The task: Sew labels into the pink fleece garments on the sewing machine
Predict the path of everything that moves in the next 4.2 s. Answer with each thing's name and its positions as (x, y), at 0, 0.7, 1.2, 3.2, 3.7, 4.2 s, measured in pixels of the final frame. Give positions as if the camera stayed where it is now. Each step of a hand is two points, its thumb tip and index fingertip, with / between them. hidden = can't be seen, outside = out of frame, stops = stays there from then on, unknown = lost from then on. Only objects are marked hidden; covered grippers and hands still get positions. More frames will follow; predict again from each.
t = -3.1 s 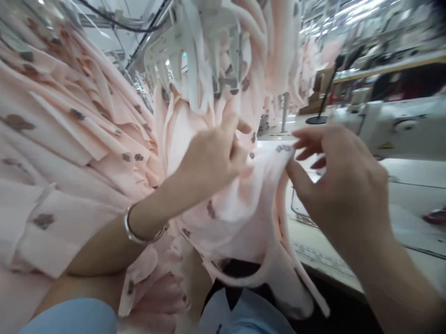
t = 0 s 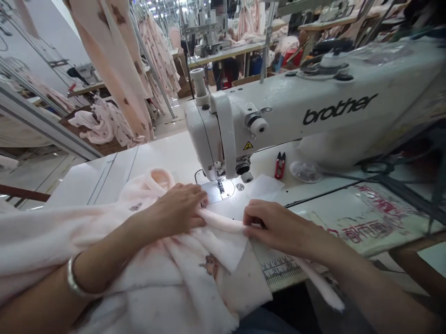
pink fleece garment: (153, 260) (156, 266) (156, 260) (160, 232) (160, 231) hidden
left hand: (205, 219)/(207, 211) (239, 239)/(238, 222) (243, 226)/(231, 232) (218, 192)/(209, 196) (216, 186)/(214, 190) unknown
right hand: (250, 228)/(252, 233) (250, 236)/(254, 233) (249, 231)/(253, 223) unknown

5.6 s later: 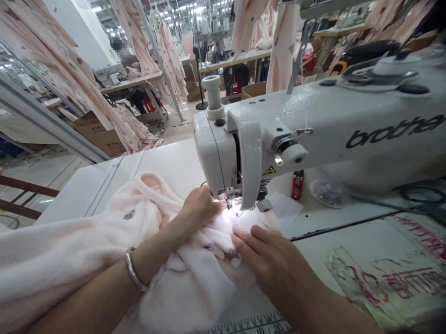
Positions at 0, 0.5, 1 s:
pink fleece garment: (157, 252) (149, 243) (140, 259)
left hand: (221, 202)/(219, 207) (221, 183)/(214, 189) (206, 193)/(204, 197)
right hand: (251, 248)/(233, 240) (224, 232)/(218, 221) (228, 239)/(215, 225)

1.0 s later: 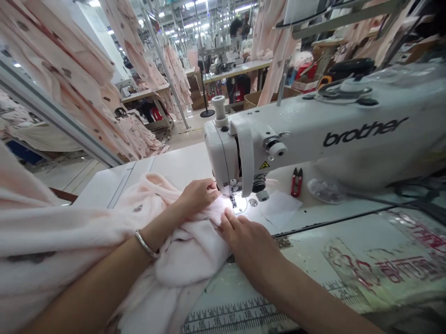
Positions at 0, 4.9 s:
left hand: (213, 191)/(211, 195) (243, 324)/(245, 323)
right hand: (233, 231)/(221, 219) (303, 332)/(275, 304)

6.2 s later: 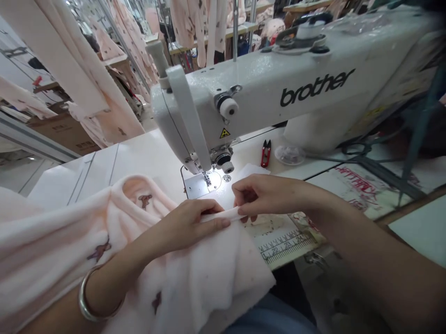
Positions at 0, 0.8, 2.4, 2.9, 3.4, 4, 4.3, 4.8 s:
pink fleece garment: (153, 260) (151, 253) (152, 238) (152, 241) (151, 243) (148, 237) (147, 236) (141, 224)
left hand: (230, 219)/(224, 223) (231, 220)/(233, 224) (202, 184)/(195, 192) unknown
right hand: (244, 214)/(244, 212) (242, 226)/(236, 214) unknown

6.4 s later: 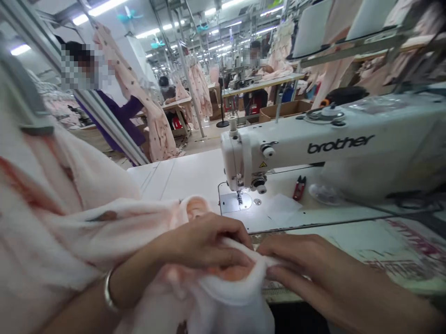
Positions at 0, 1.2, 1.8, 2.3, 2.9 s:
pink fleece garment: (153, 255) (187, 228) (190, 220) (188, 223) (188, 224)
left hand: (243, 254)/(244, 247) (247, 219)/(243, 223) (235, 201)/(226, 201) (236, 201)/(229, 201) unknown
right hand: (267, 262)/(260, 264) (253, 221)/(259, 226) (250, 200)/(248, 199) (251, 203)/(252, 202) (246, 199)/(247, 199)

